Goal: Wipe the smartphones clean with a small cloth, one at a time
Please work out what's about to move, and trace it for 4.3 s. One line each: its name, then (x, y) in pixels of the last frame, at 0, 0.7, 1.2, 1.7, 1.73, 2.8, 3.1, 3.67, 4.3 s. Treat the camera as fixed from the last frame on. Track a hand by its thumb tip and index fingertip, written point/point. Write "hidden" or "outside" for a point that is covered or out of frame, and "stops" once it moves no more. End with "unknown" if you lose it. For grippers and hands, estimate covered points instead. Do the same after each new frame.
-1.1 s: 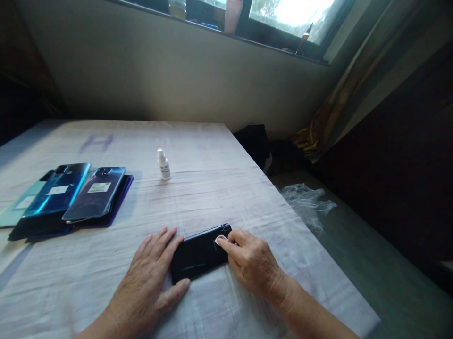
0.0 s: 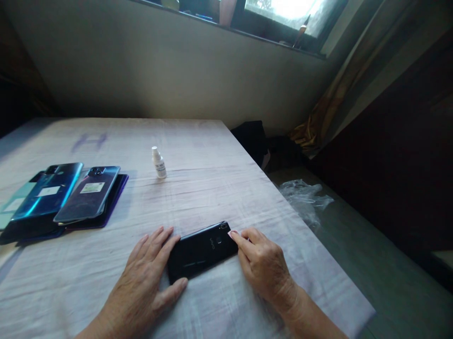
small white cloth: (232, 234) (232, 236) (234, 241) (226, 255) (228, 254) (230, 257) (223, 260) (215, 243) (207, 227)
right hand: (242, 242)/(228, 233) (241, 245)/(227, 237) (245, 250)/(230, 242) (236, 262)/(223, 256) (237, 261)/(224, 256) (234, 264)/(227, 262) (227, 267)/(222, 267) (220, 248)/(212, 247) (211, 234)/(204, 231)

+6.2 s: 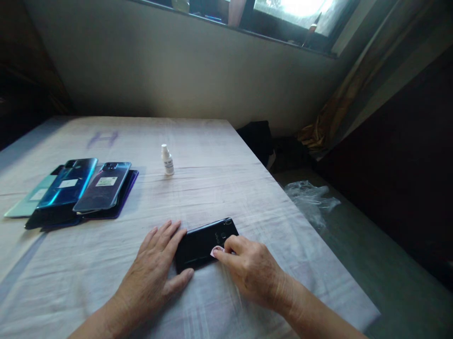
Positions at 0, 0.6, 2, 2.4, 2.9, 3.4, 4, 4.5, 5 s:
black smartphone: (208, 245) (208, 245) (208, 244) (218, 236) stops
small white cloth: (217, 250) (211, 234) (226, 249) (217, 251) (219, 249) (221, 244) (217, 239) (211, 219) (218, 237)
left hand: (186, 265)/(187, 231) (186, 265)/(187, 232) (174, 267)/(182, 234) (186, 258)/(193, 225) (188, 258)/(194, 225) (188, 259)/(194, 226) (188, 259)/(194, 226) (191, 261)/(193, 226) (192, 260)/(193, 226)
right hand: (223, 257)/(212, 254) (216, 240)/(206, 238) (235, 257)/(221, 251) (224, 255)/(214, 254) (228, 255)/(216, 251) (230, 251)/(218, 244) (225, 246)/(212, 241) (217, 227)/(208, 222) (226, 245)/(214, 239)

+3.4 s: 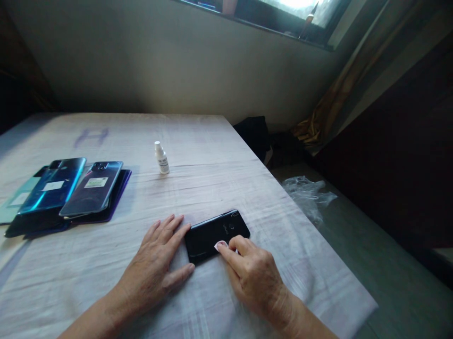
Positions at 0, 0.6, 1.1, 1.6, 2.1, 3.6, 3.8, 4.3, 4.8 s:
small white cloth: (220, 245) (215, 240) (209, 219) (217, 237) (212, 232) (223, 253) (229, 243) (224, 248) (227, 235)
right hand: (230, 251)/(217, 245) (224, 246)/(211, 241) (215, 227)/(206, 222) (225, 245)/(212, 240) (216, 239)/(208, 235) (233, 260)/(219, 254) (239, 253)/(224, 245) (232, 256)/(218, 248) (238, 245)/(223, 236)

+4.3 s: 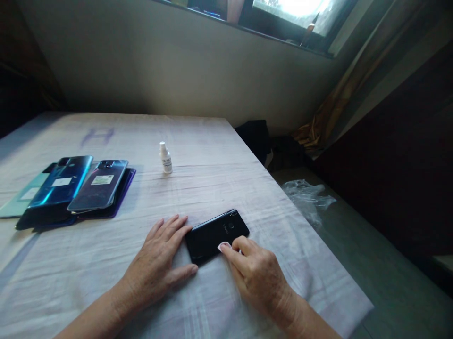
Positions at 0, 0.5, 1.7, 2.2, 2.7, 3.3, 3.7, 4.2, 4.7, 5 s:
small white cloth: (224, 246) (227, 234) (225, 225) (219, 228) (224, 227) (233, 220) (234, 209) (236, 215) (233, 210) (236, 212)
right hand: (231, 254)/(218, 246) (238, 243)/(223, 235) (233, 234)/(220, 226) (227, 236)/(215, 228) (234, 234)/(220, 226) (241, 228)/(228, 221) (241, 215)/(230, 209) (246, 225)/(233, 217) (241, 217)/(229, 211) (245, 222)/(233, 213)

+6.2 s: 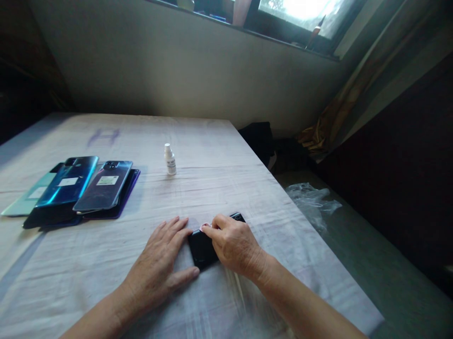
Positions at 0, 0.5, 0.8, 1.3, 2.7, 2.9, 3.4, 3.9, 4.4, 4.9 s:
small white cloth: (205, 227) (210, 250) (202, 235) (199, 243) (193, 249) (189, 239) (191, 236) (200, 259) (195, 243) (211, 262)
left hand: (191, 266)/(192, 233) (191, 266)/(192, 233) (191, 265)/(192, 232) (182, 264)/(183, 237) (176, 275)/(180, 223) (175, 276)/(180, 224) unknown
right hand: (210, 233)/(200, 229) (217, 255)/(205, 252) (208, 242)/(198, 239) (206, 248)/(197, 246) (196, 255)/(191, 255) (194, 247)/(189, 247) (194, 243)/(190, 243) (207, 265)/(198, 265) (203, 250)/(193, 248) (217, 267)/(208, 267)

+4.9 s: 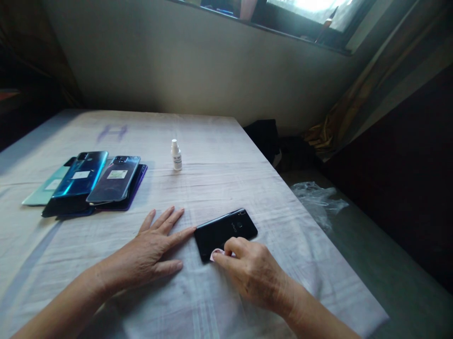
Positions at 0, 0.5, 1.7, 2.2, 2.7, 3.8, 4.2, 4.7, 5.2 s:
small white cloth: (216, 254) (221, 255) (261, 227) (249, 218) (240, 208) (239, 223) (238, 224) (235, 225) (234, 234)
left hand: (180, 263)/(194, 230) (180, 263)/(194, 229) (181, 259)/(193, 228) (195, 258)/(196, 228) stops
right hand: (222, 259)/(214, 259) (228, 260)/(219, 260) (271, 235)/(257, 227) (260, 225)/(245, 218) (246, 214)/(234, 210) (250, 228)/(235, 223) (249, 230)/(234, 225) (245, 230)/(231, 226) (242, 237)/(228, 234)

